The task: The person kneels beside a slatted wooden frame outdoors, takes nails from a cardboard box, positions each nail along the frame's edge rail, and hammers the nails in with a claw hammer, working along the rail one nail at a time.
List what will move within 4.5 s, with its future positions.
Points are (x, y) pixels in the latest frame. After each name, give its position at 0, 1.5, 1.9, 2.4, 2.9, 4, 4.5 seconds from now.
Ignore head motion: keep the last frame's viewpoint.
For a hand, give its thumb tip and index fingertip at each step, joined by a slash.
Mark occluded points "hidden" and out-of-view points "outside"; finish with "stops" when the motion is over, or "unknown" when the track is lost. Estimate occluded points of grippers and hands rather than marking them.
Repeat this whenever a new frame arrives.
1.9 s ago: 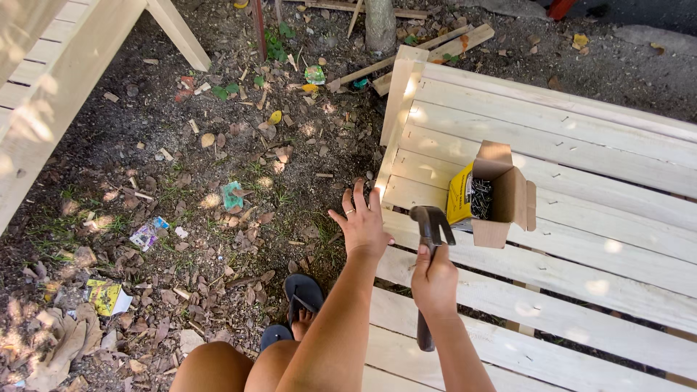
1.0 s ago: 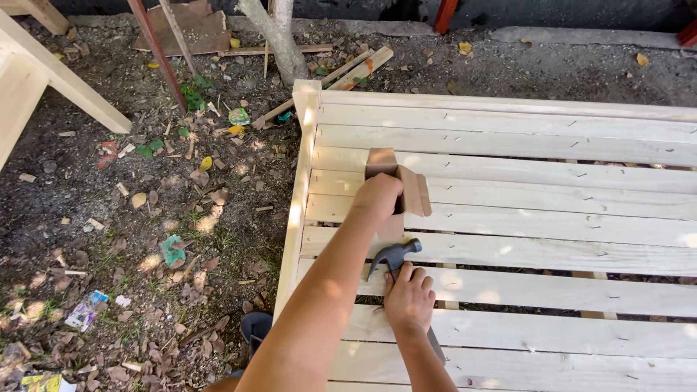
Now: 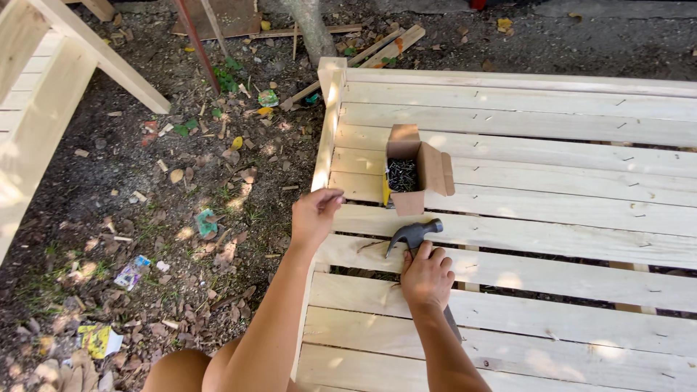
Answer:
claw hammer: (420, 256) (422, 257) (422, 257) (425, 259) (371, 273) (387, 273) (366, 287)
small metal nail: (335, 197) (324, 246) (325, 248) (331, 247) hidden hidden hidden
left hand: (341, 199)/(341, 190) (323, 247)/(323, 251) (322, 250)/(319, 254) (327, 251)/(325, 254) (334, 249)/(332, 253) (320, 237)/(304, 213) (303, 246)/(299, 240)
right hand: (405, 254)/(427, 246) (408, 253)/(430, 246) (408, 253)/(429, 249) (412, 257)/(436, 250) (377, 258)/(370, 272) (389, 257)/(387, 270) (364, 272)/(366, 280)

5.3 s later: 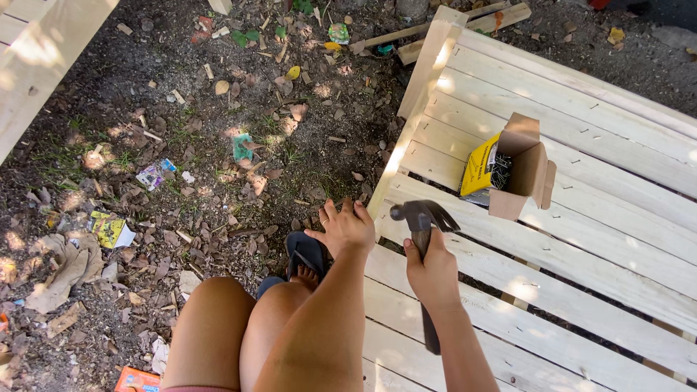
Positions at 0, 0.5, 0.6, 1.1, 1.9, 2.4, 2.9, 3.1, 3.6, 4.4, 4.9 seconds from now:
claw hammer: (423, 248) (422, 243) (409, 245) (414, 243) (411, 245) (463, 257) (459, 252) stops
small metal nail: hidden hidden hidden hidden hidden hidden hidden hidden hidden (494, 166) (368, 233)
left hand: (356, 207)/(347, 200) (358, 206)/(349, 198) (359, 205)/(349, 196) (360, 203)/(349, 194) (359, 204)/(350, 195) (359, 205)/(348, 196) (429, 193)/(434, 166) (486, 171)/(496, 168) (476, 167)/(479, 169) (489, 161)/(495, 161) (366, 231)/(369, 233)
right hand: (407, 241)/(422, 241) (407, 239)/(419, 239) (398, 242)/(421, 236) (403, 245)/(424, 236) (402, 243)/(417, 245) (453, 260)/(469, 244) (443, 257)/(467, 242) (442, 257)/(464, 244) (439, 260)/(463, 247) (441, 258)/(462, 246) (442, 255)/(461, 246)

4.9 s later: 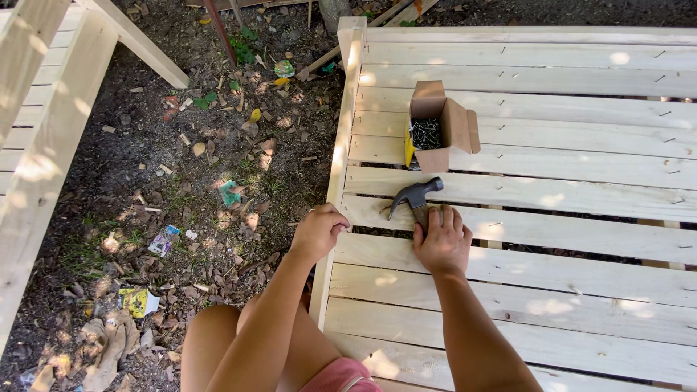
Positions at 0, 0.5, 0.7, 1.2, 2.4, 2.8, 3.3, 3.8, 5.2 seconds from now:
claw hammer: (423, 218) (423, 218) (423, 218) (423, 218) (394, 267) (375, 271) stops
small metal nail: (344, 228) (341, 240) (341, 241) (340, 241) hidden hidden hidden hidden hidden
left hand: (342, 227)/(346, 227) (337, 245)/(350, 229) (336, 243)/(348, 229) (336, 244)/(347, 226) (343, 242)/(357, 211) stops
right hand: (417, 226)/(433, 213) (417, 225)/(433, 211) (417, 225)/(432, 212) (418, 226)/(433, 211) (387, 262)/(395, 270) (369, 264)/(382, 271) (368, 266)/(382, 272) (376, 265)/(389, 269) (369, 265)/(382, 273)

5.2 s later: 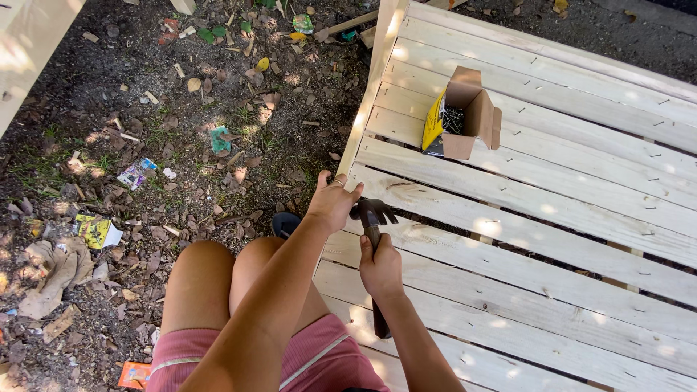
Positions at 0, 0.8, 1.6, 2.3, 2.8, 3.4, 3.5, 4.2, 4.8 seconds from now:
claw hammer: (374, 242) (380, 245) (380, 248) (371, 254) (376, 249) (371, 240) (374, 237) (374, 240) (426, 229)
left hand: (338, 207)/(359, 186) (338, 214)/(360, 189) (310, 190)/(303, 184) (312, 197)/(297, 186) (314, 197)/(301, 188) (316, 197)/(302, 189) (315, 196)/(302, 187) (317, 195)/(304, 187) (321, 191)/(309, 183)
right hand: (362, 237)/(373, 248) (372, 242)/(382, 251) (371, 243)/(377, 252) (373, 240)/(363, 250) (374, 235)/(367, 248) (360, 236)/(371, 242) (363, 236)/(376, 244) (363, 239)/(375, 246) (411, 223)/(437, 231)

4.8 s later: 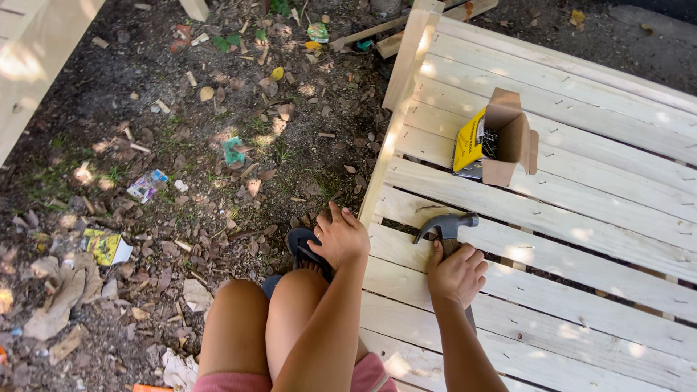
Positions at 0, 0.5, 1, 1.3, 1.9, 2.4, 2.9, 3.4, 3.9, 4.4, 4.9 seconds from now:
claw hammer: (452, 250) (451, 256) (430, 265) (419, 270) (415, 262) (402, 277) (371, 351) (388, 345) (401, 344) (391, 332) (389, 322)
yellow cardboard box of nails: (493, 142) (493, 142) (479, 165) (464, 175) (451, 171) (441, 182) (491, 248) (527, 349) (545, 356) (522, 339) (522, 339)
left hand: (344, 211)/(331, 201) (423, 180)/(433, 170) (458, 180)/(446, 184) (434, 187)/(424, 186) (424, 182)/(415, 179) (414, 188)/(409, 184) (473, 228)/(459, 225) (523, 322)/(503, 312) (570, 344)/(561, 333) (529, 342)/(518, 339) (530, 341)/(537, 345)
right hand: (437, 244)/(463, 252) (438, 252)/(461, 254) (423, 259)/(447, 258) (408, 273)/(433, 263) (404, 264)/(426, 256) (399, 264)/(416, 280) (377, 338)/(365, 354) (400, 338)/(386, 341) (406, 337)/(390, 337) (393, 323)/(379, 334) (384, 316)/(376, 322)

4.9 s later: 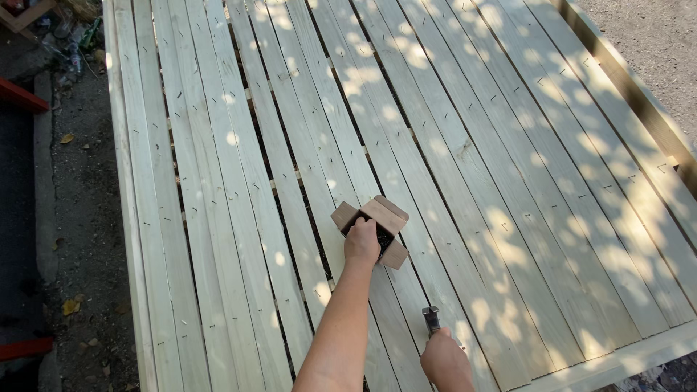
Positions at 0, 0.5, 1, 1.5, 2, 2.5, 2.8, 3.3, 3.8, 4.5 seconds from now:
claw hammer: (435, 334) (433, 328) (437, 331) (447, 343) (461, 386) outside outside outside outside outside
small metal nail: hidden (375, 234) (364, 293) (379, 372) outside outside outside outside outside hidden
left hand: (372, 236)/(371, 229) (378, 231)/(375, 228) (370, 287)/(367, 285) (388, 370)/(384, 367) outside outside outside outside outside (409, 383)/(410, 345)
right hand: (435, 345)/(442, 343) (435, 344)/(441, 337) (437, 339)/(445, 336) (437, 342)/(454, 339) (450, 377)/(465, 379) outside outside outside outside outside

